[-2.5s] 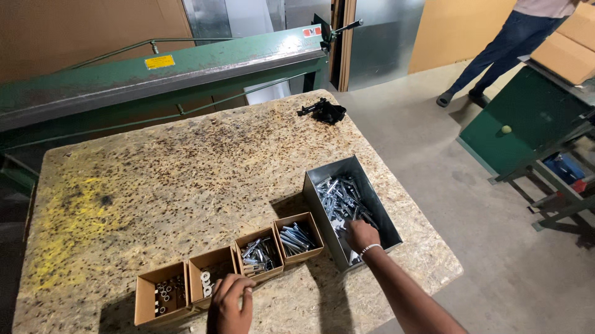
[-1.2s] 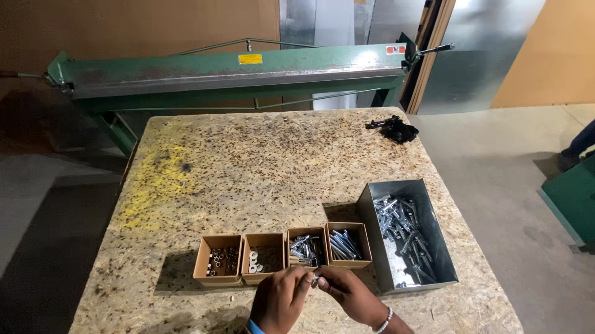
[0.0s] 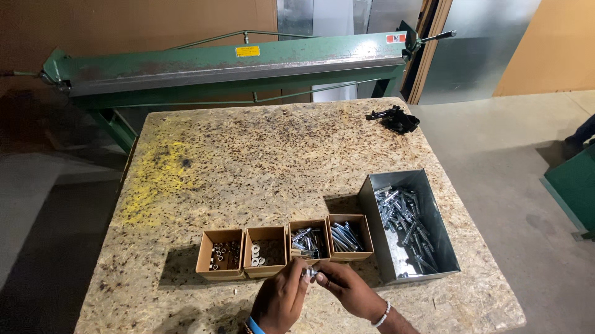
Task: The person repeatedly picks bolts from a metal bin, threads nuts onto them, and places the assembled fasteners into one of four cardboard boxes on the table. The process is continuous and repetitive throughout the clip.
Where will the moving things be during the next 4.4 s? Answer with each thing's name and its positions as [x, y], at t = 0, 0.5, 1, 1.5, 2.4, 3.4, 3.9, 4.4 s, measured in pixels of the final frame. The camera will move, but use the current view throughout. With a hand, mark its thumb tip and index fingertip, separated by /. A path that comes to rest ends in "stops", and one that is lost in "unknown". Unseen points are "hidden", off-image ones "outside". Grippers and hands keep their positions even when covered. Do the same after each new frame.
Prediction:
steel anchor bolt: [313, 275] [310, 276] [307, 269] [307, 274] [317, 260] [358, 231] hidden hidden
left hand: [307, 275]/[310, 271] [303, 273]/[303, 268] [237, 249]/[228, 245] [306, 275]/[303, 266] [316, 263]/[314, 262] [301, 260]/[301, 260] [292, 261]/[295, 262] [271, 268]/[273, 268]
right hand: [315, 277]/[312, 282] [309, 279]/[308, 284] [309, 271]/[305, 279] [309, 279]/[305, 277] [317, 266]/[320, 276] [357, 239]/[355, 231] [369, 240]/[364, 221] [402, 252]/[410, 248]

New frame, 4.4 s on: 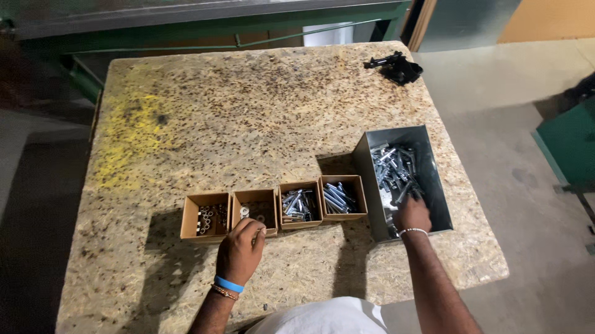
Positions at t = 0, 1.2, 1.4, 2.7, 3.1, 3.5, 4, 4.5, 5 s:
steel anchor bolt: hidden [309, 234] [306, 233] [304, 225] [304, 223] [303, 221] [298, 220] [295, 219] [304, 218]
left hand: [261, 230]/[264, 230] [296, 229]/[303, 217] [292, 227]/[304, 225] [295, 223]/[293, 230] [296, 222]/[294, 224] [298, 218]/[292, 221] [293, 208]/[286, 227] [288, 214]/[289, 216] [231, 202]/[222, 202]
right hand: [395, 209]/[403, 205] [309, 237]/[305, 219] [302, 241]/[300, 232] [305, 228]/[303, 232] [305, 228]/[304, 231] [303, 227]/[301, 230] [298, 226]/[293, 223] [299, 226]/[293, 220] [300, 220]/[298, 218]

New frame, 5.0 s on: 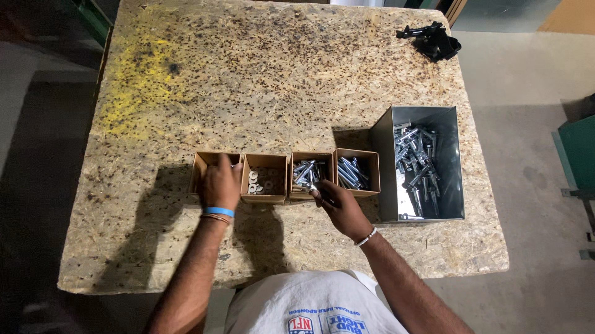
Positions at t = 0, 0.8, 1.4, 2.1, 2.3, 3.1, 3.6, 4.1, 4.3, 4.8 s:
steel anchor bolt: [315, 191] [310, 191] [354, 177] hidden hidden hidden hidden hidden hidden hidden
left hand: [241, 166]/[233, 166] [289, 181]/[285, 168] [296, 174]/[296, 170] [287, 188]/[293, 184] [288, 190]/[293, 187] [307, 191]/[311, 186] [309, 185]/[301, 194] [306, 183]/[304, 187] [307, 182]/[300, 193] [304, 178]/[291, 202]
right hand: [312, 193]/[309, 191] [318, 201]/[313, 197] [349, 188]/[348, 180] [417, 196]/[425, 192] [422, 198]/[425, 201] [313, 190]/[307, 194] [315, 189]/[310, 193] [313, 190]/[310, 195] [310, 190]/[305, 193] [305, 194]/[301, 196]

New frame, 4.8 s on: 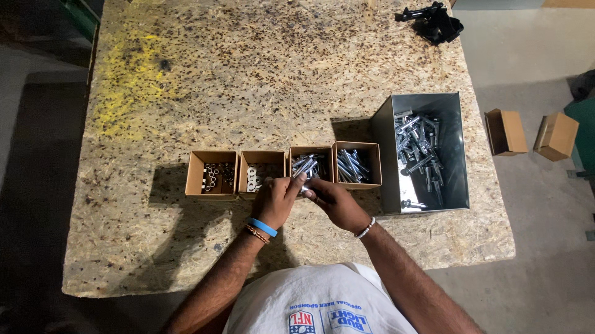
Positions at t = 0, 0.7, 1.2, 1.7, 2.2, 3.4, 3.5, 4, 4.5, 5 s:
steel anchor bolt: [305, 189] [293, 193] [293, 192] [310, 186] [337, 183] hidden hidden hidden hidden hidden
steel anchor bolt: [414, 205] [414, 205] [414, 205] [414, 205] [414, 205] hidden hidden [339, 198] [303, 192] [305, 168]
small steel nut: hidden hidden hidden hidden hidden hidden hidden [334, 199] [317, 182] [300, 164]
left hand: [301, 174]/[289, 199] [286, 177]/[277, 201] [253, 169]/[244, 167] [275, 178]/[273, 166] [301, 177]/[301, 170] [321, 195]/[324, 190] [318, 195]/[322, 190] [323, 200]/[331, 187] [301, 193]/[297, 190] [298, 168]/[293, 177]
right hand: [303, 191]/[299, 192] [293, 196]/[289, 193] [293, 194]/[290, 193] [315, 194]/[311, 191] [337, 196]/[336, 181] [404, 199]/[405, 199] [404, 202]/[405, 199] [342, 201]/[337, 202] [300, 198]/[298, 203] [299, 175]/[297, 179]

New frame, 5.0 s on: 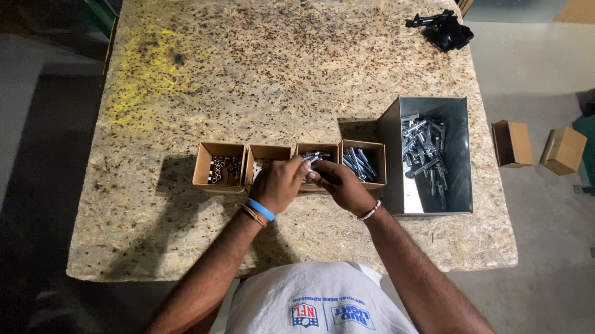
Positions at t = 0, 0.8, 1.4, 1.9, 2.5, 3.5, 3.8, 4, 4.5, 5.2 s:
steel anchor bolt: [312, 164] [310, 172] [308, 175] [340, 159] [352, 167] [332, 175] [325, 184] [324, 183] [326, 177] [302, 183]
small steel nut: [308, 161] [304, 169] [302, 172] hidden hidden hidden hidden hidden hidden [260, 176]
left hand: [305, 165]/[300, 174] [303, 165]/[300, 169] [302, 168]/[298, 174] [288, 177]/[283, 177] [281, 181]/[286, 176] [294, 206]/[294, 210] [295, 207]/[297, 199] [293, 205]/[296, 198] [299, 199]/[300, 189] [275, 174]/[269, 166]
right hand: [306, 172]/[304, 175] [305, 172]/[302, 174] [305, 176]/[300, 175] [336, 163]/[332, 160] [351, 175]/[344, 174] [335, 179]/[324, 183] [328, 191]/[321, 189] [327, 190]/[320, 189] [328, 183]/[321, 186] [304, 189]/[298, 189]

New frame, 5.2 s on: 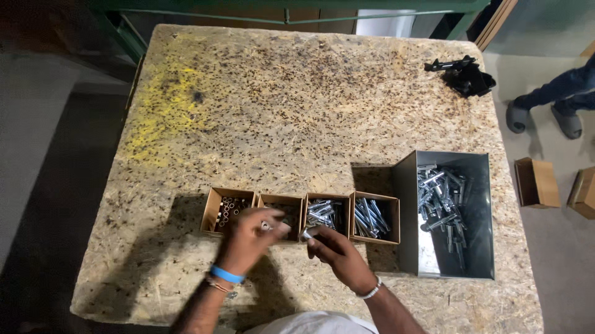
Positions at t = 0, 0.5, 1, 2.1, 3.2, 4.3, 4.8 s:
steel anchor bolt: [309, 237] [315, 234] [366, 223] hidden hidden hidden hidden
steel anchor bolt: hidden hidden hidden hidden [331, 256] [313, 250] [306, 250]
left hand: [281, 225]/[276, 214] [285, 220]/[284, 209] [314, 218]/[315, 212] [308, 259]/[312, 258] [321, 256]/[320, 251] [307, 247]/[300, 255] [300, 253]/[300, 247]
right hand: [311, 242]/[305, 240] [319, 243]/[312, 228] [358, 236]/[359, 224] [411, 220]/[410, 221] [347, 253]/[338, 256] [315, 252]/[315, 259] [307, 252]/[309, 260]

